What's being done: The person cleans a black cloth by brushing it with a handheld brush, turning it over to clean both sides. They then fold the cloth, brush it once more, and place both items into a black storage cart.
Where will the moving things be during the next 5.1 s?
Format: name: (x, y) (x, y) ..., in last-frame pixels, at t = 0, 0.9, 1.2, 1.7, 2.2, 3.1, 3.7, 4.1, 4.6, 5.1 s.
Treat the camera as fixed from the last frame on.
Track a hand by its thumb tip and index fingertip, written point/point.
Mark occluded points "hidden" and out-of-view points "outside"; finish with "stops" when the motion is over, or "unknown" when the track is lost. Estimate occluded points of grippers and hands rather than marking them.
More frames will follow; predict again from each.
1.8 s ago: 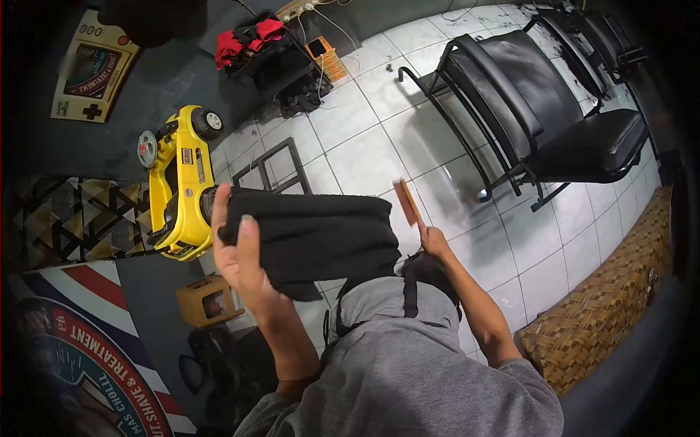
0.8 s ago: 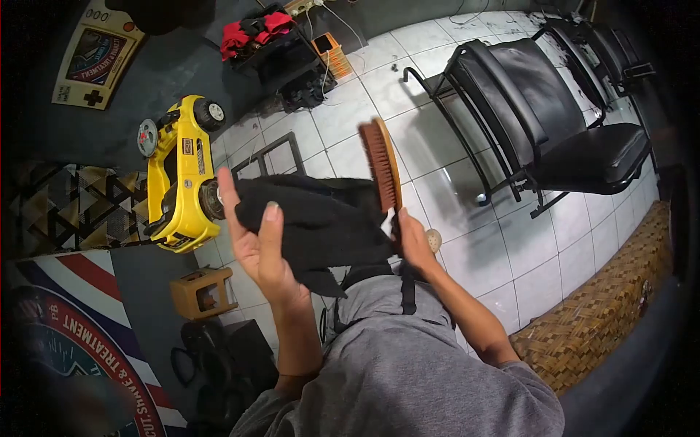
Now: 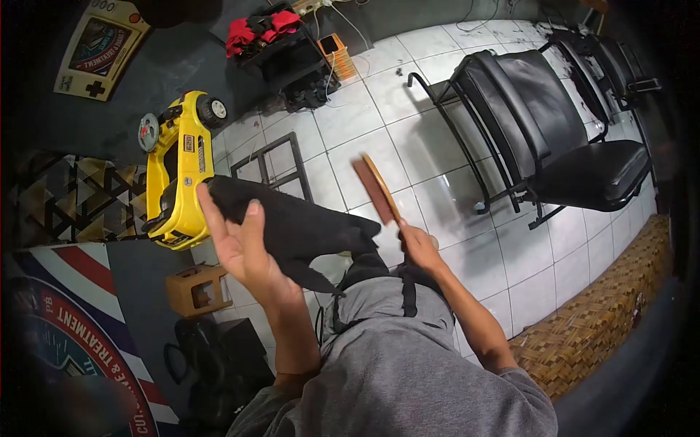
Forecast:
black cloth: (297, 227) (281, 227) (258, 223) (270, 214) (248, 229) (288, 222) (186, 152) (305, 200) (253, 143) (328, 207)
wooden hand brush: (380, 194) (368, 185) (364, 184) (356, 183) (397, 231) (303, 164) (197, 25) (337, 196) (354, 83) (358, 159)
left hand: (256, 207)/(204, 183) (253, 216)/(205, 193) (224, 206)/(185, 187) (242, 204)/(206, 198) (207, 222)/(187, 215) (275, 246)/(273, 239) (172, 183)/(160, 166) (282, 235)/(288, 229) (230, 162)/(209, 140) (296, 187)/(303, 182)
right hand: (402, 222)/(404, 244) (387, 226)/(381, 245) (370, 253)/(375, 254) (378, 227)/(378, 244) (401, 244)/(417, 250) (319, 210)/(325, 203) (226, 103)/(211, 80) (368, 217)/(364, 212) (306, 119)/(309, 97) (387, 194)/(384, 185)

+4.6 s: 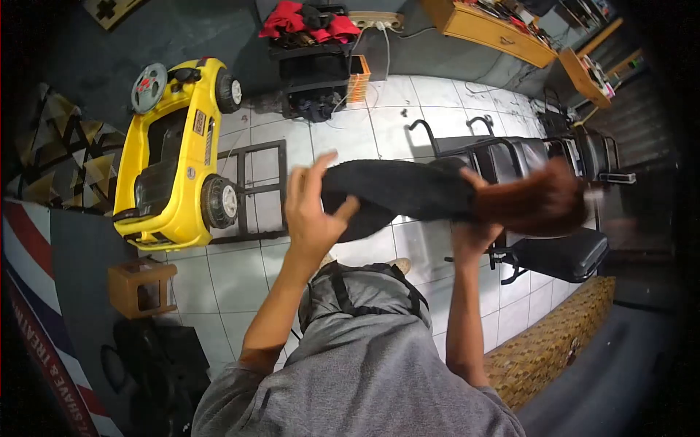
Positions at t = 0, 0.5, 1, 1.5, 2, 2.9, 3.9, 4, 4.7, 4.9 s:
black cloth: (396, 191) (373, 251) (378, 205) (409, 229) (367, 228) (402, 194) (432, 123) (451, 128) (446, 84) (441, 89)
wooden hand brush: (530, 202) (410, 211) (413, 214) (505, 187) (382, 261) (477, 171) (456, 108) (434, 109) (410, 196) (432, 146)
left hand: (345, 197)/(332, 159) (342, 223)/(347, 218) (344, 254)/(352, 243) (369, 194)/(388, 165) (313, 272)/(323, 264) (389, 163)/(386, 180) (422, 102)/(430, 102) (423, 109)/(431, 112) (427, 42)/(411, 40) (421, 59)/(418, 61)
right hand: (458, 193)/(472, 176) (431, 250)/(430, 241) (427, 266)/(425, 255) (478, 237)/(480, 222) (414, 287)/(413, 276) (452, 207)/(433, 215) (473, 135)/(469, 143) (458, 137)/(457, 146) (417, 199)/(421, 214) (442, 164)/(429, 179)

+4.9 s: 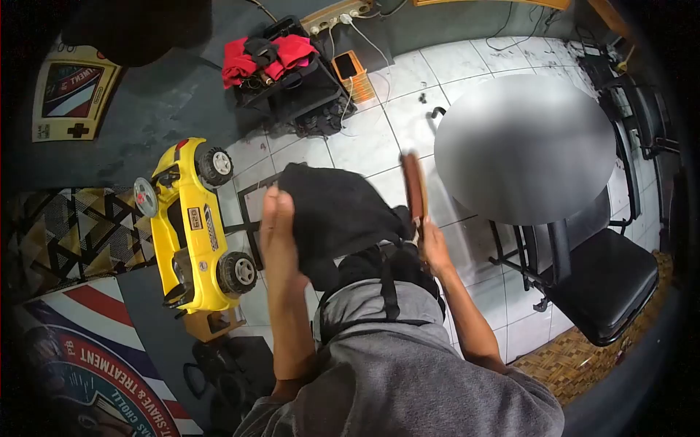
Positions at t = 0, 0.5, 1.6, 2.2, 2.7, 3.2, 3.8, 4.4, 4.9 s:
black cloth: (334, 213) (268, 245) (202, 239) (130, 249) (155, 216) (179, 190) (143, 180) (146, 178) (169, 145)
wooden hand brush: (416, 194) (389, 228) (325, 169) (344, 224) (308, 186) (246, 118) (362, 174) (333, 182) (250, 123)
left hand: (283, 192)/(293, 180) (206, 216)/(221, 190) (176, 211)/(186, 203) (114, 236)/(118, 225) (135, 194)/(142, 184) (154, 172)/(156, 163) (115, 171)/(118, 161) (135, 153)/(127, 136) (171, 142)/(165, 113)
right hand: (428, 219)/(416, 237) (399, 233)/(411, 237) (341, 195)/(345, 218) (347, 228)/(362, 227) (272, 223)/(278, 223) (261, 153)/(266, 180) (375, 189)/(383, 192) (354, 195)/(351, 188) (267, 154)/(272, 168)

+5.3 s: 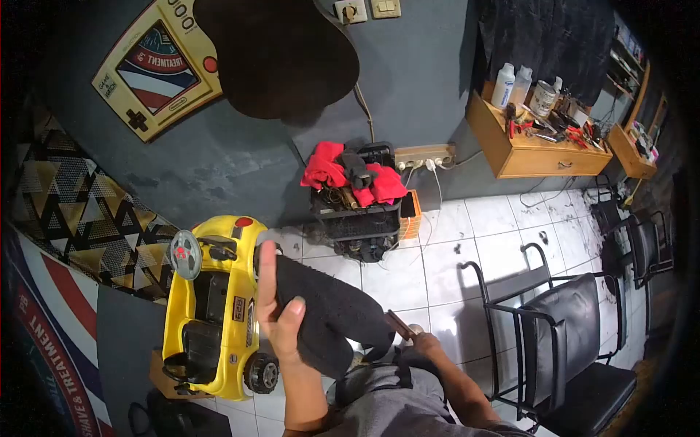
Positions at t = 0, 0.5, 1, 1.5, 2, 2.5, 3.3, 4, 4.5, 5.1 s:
black cloth: (328, 311) (353, 299) (352, 304) (323, 280) (343, 267) (344, 291) (335, 309) (324, 319) (315, 285) (323, 283)
wooden hand brush: (400, 326) (402, 314) (405, 298) (390, 325) (377, 276) (404, 308) (401, 311) (409, 334) (366, 324) (417, 265)
left hand: (307, 300)/(279, 243) (369, 300)/(327, 239) (330, 284)/(279, 228) (324, 276)/(267, 213) (358, 276)/(310, 223) (320, 285)/(271, 253) (299, 295)/(252, 275) (280, 304)/(234, 271) (305, 286)/(261, 252) (314, 283)/(260, 253)
right hand: (407, 338)/(410, 332) (380, 328)/(376, 329) (417, 323)/(415, 336) (398, 337)/(400, 334) (399, 318)/(391, 331) (411, 328)/(413, 334) (406, 356)/(409, 344) (414, 343)/(417, 341) (373, 339)/(372, 337) (415, 315)/(404, 333)

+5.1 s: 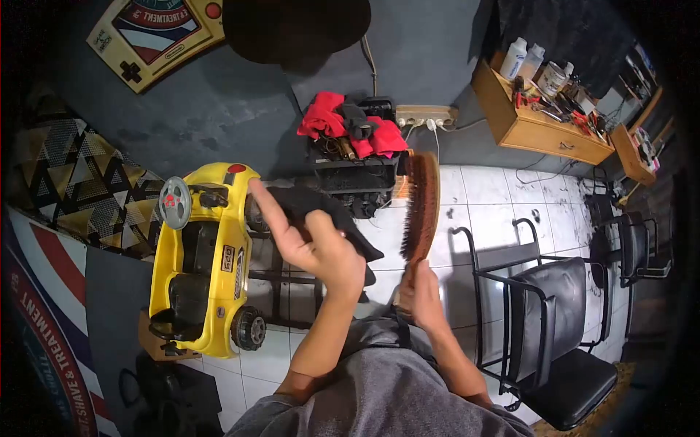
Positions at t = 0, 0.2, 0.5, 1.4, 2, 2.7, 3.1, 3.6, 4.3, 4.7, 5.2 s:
black cloth: (328, 214) (346, 204) (331, 241) (374, 251) (396, 239) (403, 251) (403, 250) (370, 275) (338, 287) (333, 310) (343, 256)
wooden hand brush: (420, 213) (413, 249) (404, 286) (415, 246) (405, 277) (417, 281) (401, 248) (399, 291) (358, 267) (359, 280) (367, 288)
left hand: (319, 213)/(260, 180) (337, 198)/(279, 160) (268, 210)/(219, 183) (347, 251)/(317, 195) (370, 246)/(318, 178) (375, 271)/(337, 223) (383, 268)/(387, 275) (322, 297)/(321, 278) (335, 307)/(340, 296) (307, 288)/(307, 280) (295, 291)/(307, 284)
right hand: (416, 266)/(403, 285) (371, 275)/(370, 278) (413, 298)/(415, 300) (431, 275)/(426, 289) (409, 289)/(413, 293) (424, 291)/(429, 300) (430, 269)/(418, 279) (410, 297)/(417, 303) (357, 322)/(365, 316) (376, 320)/(385, 306) (394, 317)/(395, 306)

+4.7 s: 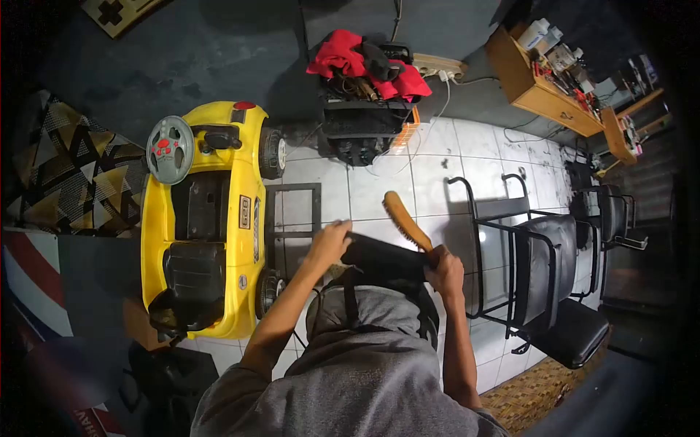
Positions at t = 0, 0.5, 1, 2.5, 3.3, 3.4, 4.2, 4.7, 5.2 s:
black cloth: (383, 260) (405, 197) (404, 222) (401, 235) (402, 245) (415, 234) (393, 275) (390, 261) (447, 357)
wooden hand brush: (408, 224) (422, 232) (463, 175) (459, 185) (473, 210) (509, 282) (449, 254) (441, 312) (477, 369)
left hand: (349, 237)/(349, 229) (355, 241)/(370, 231) (364, 196)/(388, 171) (353, 213)/(381, 188) (348, 232)/(370, 217) (358, 224)/(388, 199) (368, 256)/(379, 245) (413, 288)/(412, 280) (451, 373)/(456, 358)
right hand: (429, 265)/(438, 250) (452, 260)/(454, 248) (477, 218)/(477, 199) (461, 229)/(466, 220) (458, 244)/(461, 233) (469, 248)/(473, 232) (442, 284)/(437, 273) (442, 311)/(443, 309) (462, 370)/(466, 363)

